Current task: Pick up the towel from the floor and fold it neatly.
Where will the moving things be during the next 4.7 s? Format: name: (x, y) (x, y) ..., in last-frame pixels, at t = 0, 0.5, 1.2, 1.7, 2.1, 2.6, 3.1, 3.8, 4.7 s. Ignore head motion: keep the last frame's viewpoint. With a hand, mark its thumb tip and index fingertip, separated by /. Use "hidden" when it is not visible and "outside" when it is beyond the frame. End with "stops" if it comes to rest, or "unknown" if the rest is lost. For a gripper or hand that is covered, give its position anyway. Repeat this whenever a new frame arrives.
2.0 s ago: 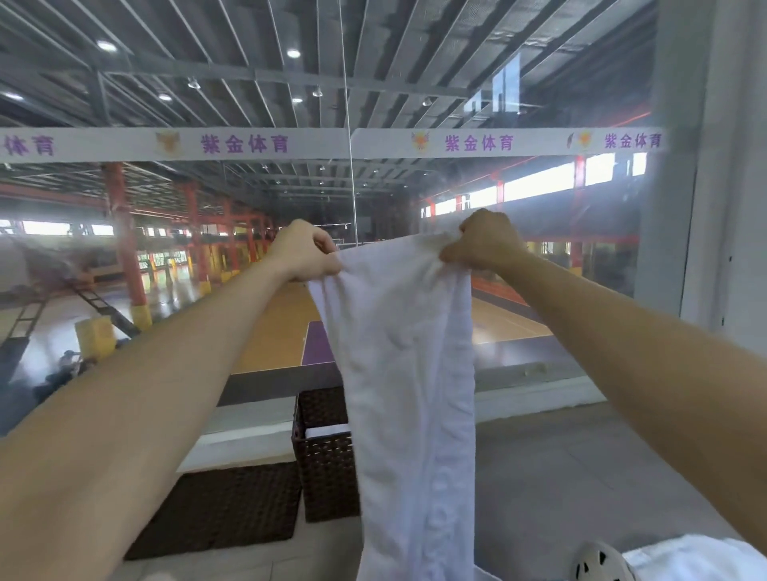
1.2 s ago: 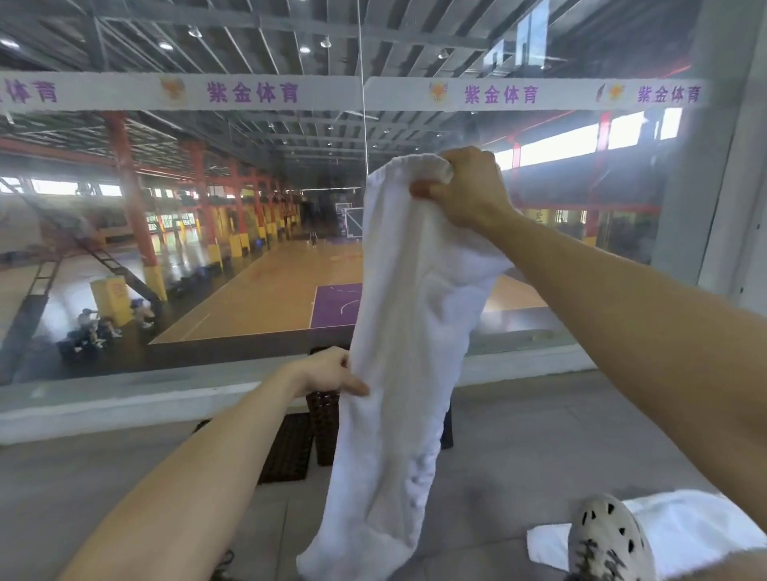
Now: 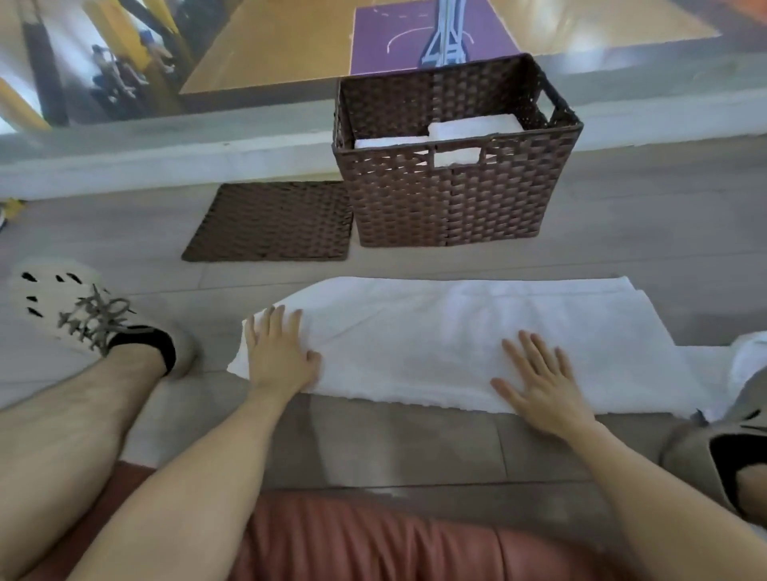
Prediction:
large white towel: (461, 344) (477, 355) (468, 358) (466, 363) (461, 359) (450, 361) (443, 368) (446, 361) (452, 356)
left hand: (311, 359)/(296, 322) (287, 384)/(280, 371) (259, 337)/(251, 316) (291, 354)/(274, 361) (264, 323)/(263, 341) (375, 317)/(379, 305) (476, 303)/(465, 304) (441, 305)/(426, 304) (348, 304)/(344, 299)
right hand: (500, 380)/(512, 340) (387, 381)/(397, 343) (391, 399)/(394, 355) (448, 330)/(449, 303) (449, 301)/(456, 299) (551, 317)/(536, 291) (630, 313)/(629, 295) (593, 303)/(626, 278) (569, 326)/(594, 307)

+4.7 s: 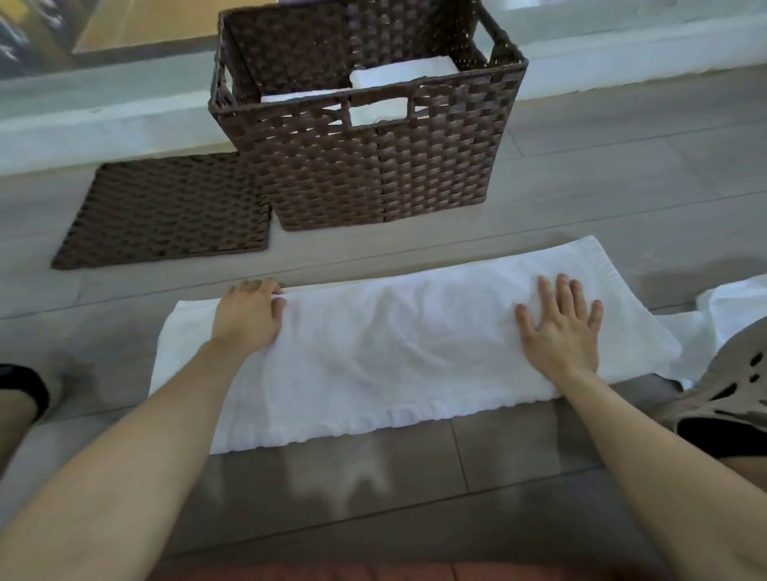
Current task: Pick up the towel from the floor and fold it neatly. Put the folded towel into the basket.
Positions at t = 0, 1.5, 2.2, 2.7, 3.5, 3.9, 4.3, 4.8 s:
large white towel: (401, 350) (285, 373) (310, 346) (355, 342) (256, 363) (277, 354) (273, 338) (282, 306)
left hand: (275, 302)/(271, 297) (227, 346)/(205, 328) (207, 357)/(200, 364) (301, 374)/(295, 348) (203, 368)/(218, 368) (235, 344)/(234, 363) (202, 292)/(242, 298) (92, 209)/(231, 209)
right hand: (524, 304)/(549, 278) (331, 300)/(333, 308) (393, 320)/(412, 316) (438, 319)/(461, 314) (298, 337)/(323, 364) (281, 375)/(313, 365) (314, 365)/(305, 311) (398, 355)/(316, 208)

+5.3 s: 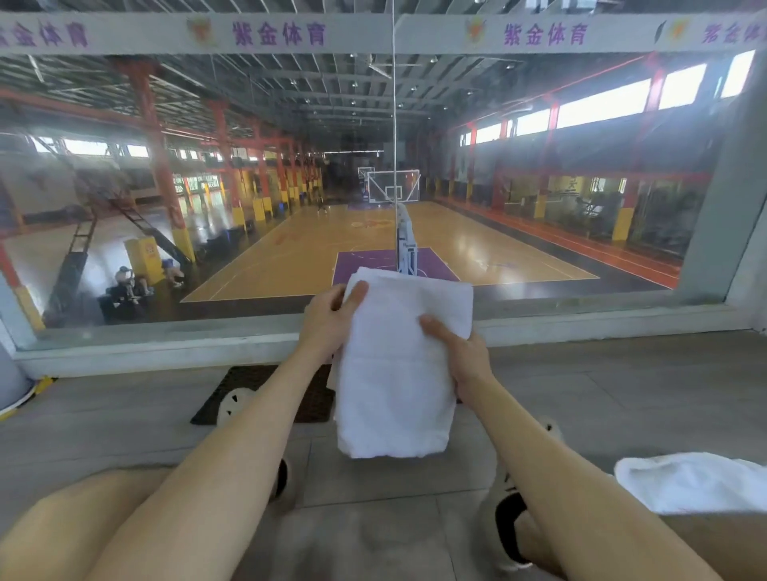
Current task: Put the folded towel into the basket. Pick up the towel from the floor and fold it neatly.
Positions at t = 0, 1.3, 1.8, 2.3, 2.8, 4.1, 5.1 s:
large white towel: (399, 363) (375, 316) (371, 336) (369, 340) (365, 332) stops
small white towel: (695, 483) hidden hidden hidden hidden (452, 330) (421, 247)
left hand: (370, 283)/(363, 306) (361, 349)/(365, 326) (355, 359)/(359, 339) (351, 367)/(365, 332) (385, 349)/(382, 333) (440, 364)/(435, 348) (410, 273)/(383, 262)
right hand: (419, 325)/(427, 325) (390, 312)/(384, 324) (387, 334)/(389, 341) (380, 360)/(373, 334) (405, 318)/(405, 315) (438, 352)/(444, 354) (406, 265)/(418, 281)

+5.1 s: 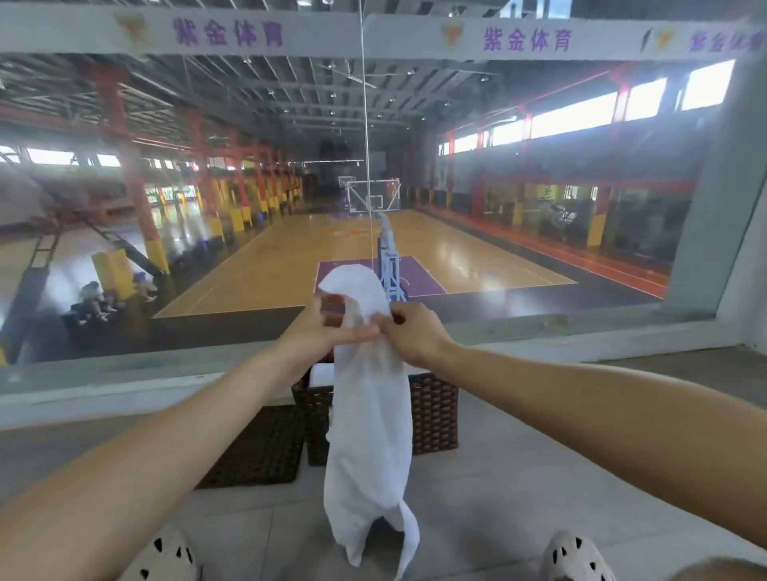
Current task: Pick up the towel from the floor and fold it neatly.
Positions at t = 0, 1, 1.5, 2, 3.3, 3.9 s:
small white towel: (369, 413) (371, 454) (372, 448) (362, 442) (399, 512) (399, 540)
left hand: (382, 327)/(351, 306) (362, 379)/(340, 351) (370, 298)/(351, 342) (272, 287)/(277, 313) (369, 414)/(376, 427) (425, 471)/(431, 477)
right hand: (378, 312)/(393, 334) (426, 342)/(424, 350) (370, 441)/(413, 388) (458, 394)/(455, 400) (428, 419)/(444, 417) (456, 420)/(456, 421)

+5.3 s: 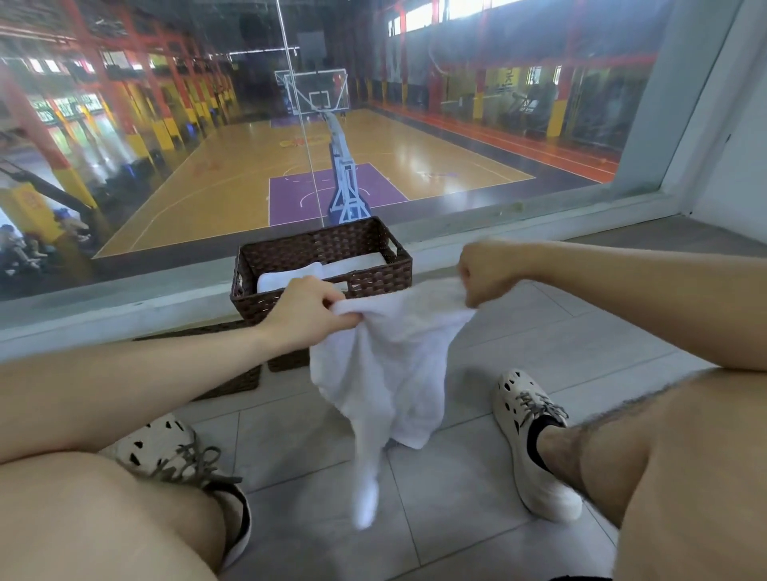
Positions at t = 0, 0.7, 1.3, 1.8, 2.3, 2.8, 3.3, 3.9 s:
small white towel: (386, 365) (364, 381) (383, 345) (376, 342) (356, 348) (378, 382) (390, 387) (363, 347)
left hand: (359, 318)/(328, 326) (323, 361)/(299, 354) (324, 326)/(291, 329) (299, 287)/(285, 285) (289, 255)/(280, 235) (323, 356)/(344, 334) (330, 340)/(337, 339) (348, 304)/(346, 294)
right hand: (476, 295)/(483, 293) (375, 287)/(372, 290) (406, 250)/(397, 253) (424, 255)/(416, 255) (477, 284)/(474, 293) (433, 263)/(449, 281) (440, 261)/(438, 234) (371, 266)/(358, 264)

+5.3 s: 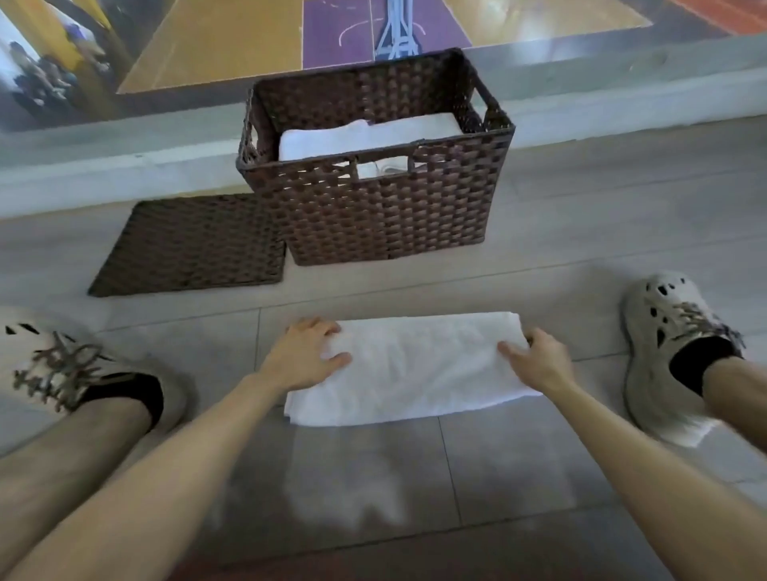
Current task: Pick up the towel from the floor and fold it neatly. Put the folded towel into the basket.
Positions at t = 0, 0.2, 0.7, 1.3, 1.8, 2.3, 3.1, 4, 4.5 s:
small white towel: (410, 367) (408, 367) (410, 368) (411, 362) (412, 356) (359, 354) (390, 296) (408, 44) (409, 139)
left hand: (349, 356)/(337, 332) (344, 374)/(333, 337) (328, 324)/(317, 306) (415, 386)/(428, 357) (376, 345)/(380, 347) (323, 317)/(323, 325) (379, 295)/(380, 262) (382, 59)/(379, 31) (396, 165)/(391, 127)
right hand: (504, 345)/(519, 349) (508, 347)/(517, 346) (490, 337)/(491, 328) (486, 362)/(514, 363) (494, 309)/(507, 314) (394, 339)/(421, 369) (414, 261)/(408, 236) (443, 25)/(445, 25) (448, 131)/(442, 104)

